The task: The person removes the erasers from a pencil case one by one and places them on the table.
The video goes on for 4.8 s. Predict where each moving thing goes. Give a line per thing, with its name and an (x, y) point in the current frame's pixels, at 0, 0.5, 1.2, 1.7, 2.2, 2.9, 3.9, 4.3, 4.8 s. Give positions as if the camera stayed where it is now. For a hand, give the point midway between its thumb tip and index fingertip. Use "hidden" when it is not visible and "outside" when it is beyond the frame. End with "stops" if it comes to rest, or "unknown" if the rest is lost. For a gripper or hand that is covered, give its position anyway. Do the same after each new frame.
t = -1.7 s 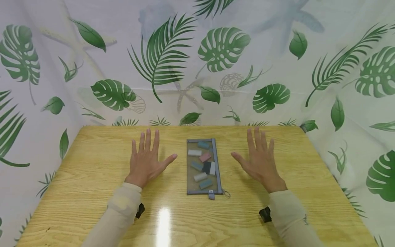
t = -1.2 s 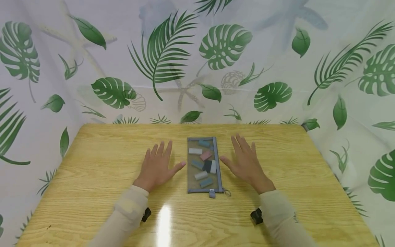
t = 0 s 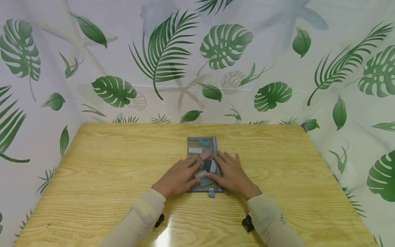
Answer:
gray mesh zippered pencil case: (204, 164) (203, 164) (201, 166) (198, 168) stops
left hand: (206, 167) (207, 168) (204, 171) (201, 173) (200, 174) (204, 172) (214, 176) stops

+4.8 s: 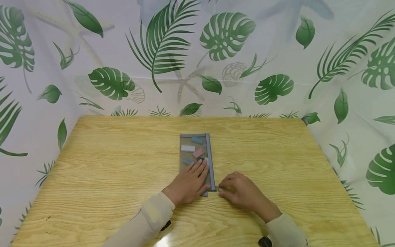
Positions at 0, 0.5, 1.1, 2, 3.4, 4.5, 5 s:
right hand: (223, 185) (224, 184) (225, 182) (224, 179) (223, 176) (223, 174) (222, 172)

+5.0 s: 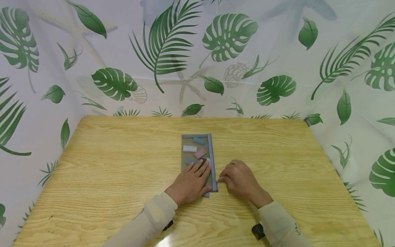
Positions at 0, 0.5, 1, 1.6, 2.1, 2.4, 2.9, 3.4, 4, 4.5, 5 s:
right hand: (224, 173) (224, 172) (224, 170) (224, 168) (224, 165) (223, 163) stops

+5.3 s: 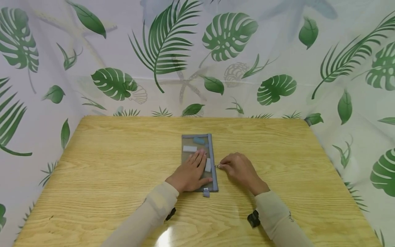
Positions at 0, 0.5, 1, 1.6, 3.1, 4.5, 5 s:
right hand: (223, 162) (223, 163) (223, 161) (223, 159) (223, 155) (223, 151) (223, 150)

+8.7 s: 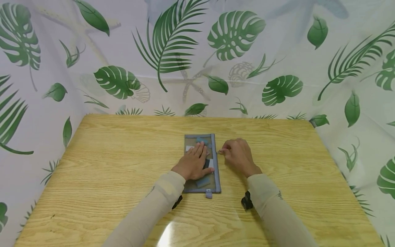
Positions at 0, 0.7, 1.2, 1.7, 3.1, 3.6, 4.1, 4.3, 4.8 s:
right hand: (226, 148) (225, 145) (225, 143) (225, 142) (225, 136) (224, 135) stops

